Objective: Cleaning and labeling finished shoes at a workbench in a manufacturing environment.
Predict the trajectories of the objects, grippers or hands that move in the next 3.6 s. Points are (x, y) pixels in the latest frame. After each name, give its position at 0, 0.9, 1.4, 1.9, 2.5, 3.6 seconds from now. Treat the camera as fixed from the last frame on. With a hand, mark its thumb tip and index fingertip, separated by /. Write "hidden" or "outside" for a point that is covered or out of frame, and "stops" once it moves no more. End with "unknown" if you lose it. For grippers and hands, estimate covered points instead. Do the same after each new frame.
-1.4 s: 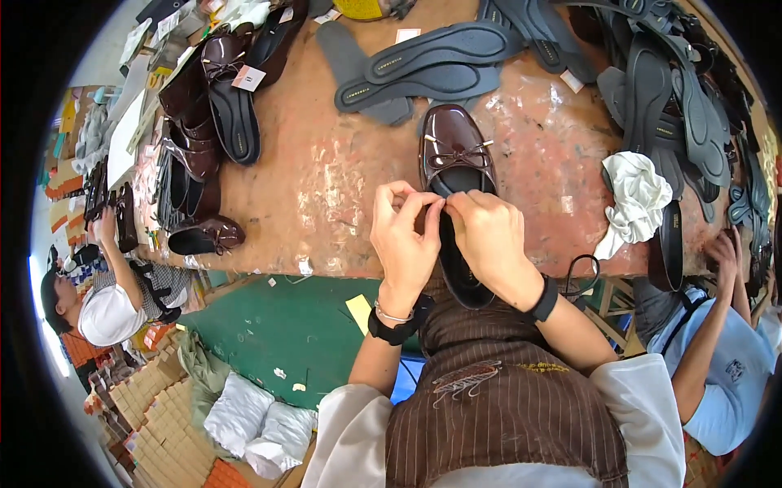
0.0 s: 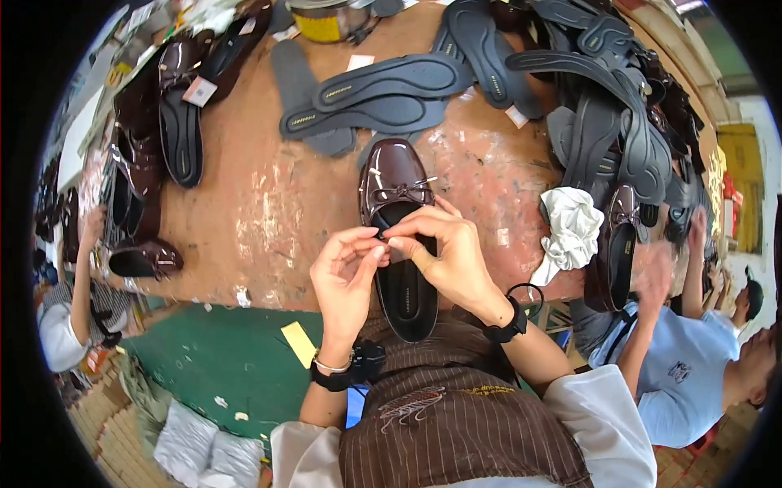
glossy brown loafer with bow: (401, 234) (350, 239) (286, 250) stops
small paper hang tag: (397, 253) (354, 242) (286, 249) stops
small paper hang tag: (517, 116) (518, 111) (491, 202) (489, 219) hidden hidden
left hand: (377, 246)/(372, 230) (335, 271)/(331, 267) (264, 271)/(256, 262) (384, 276)/(377, 249) (364, 268)/(364, 244) (369, 256)/(365, 254)
right hand: (395, 247)/(394, 241) (510, 113)/(520, 98) (501, 220)/(503, 194) (485, 195)/(487, 192) (398, 254)/(399, 246) (394, 265)/(394, 260)

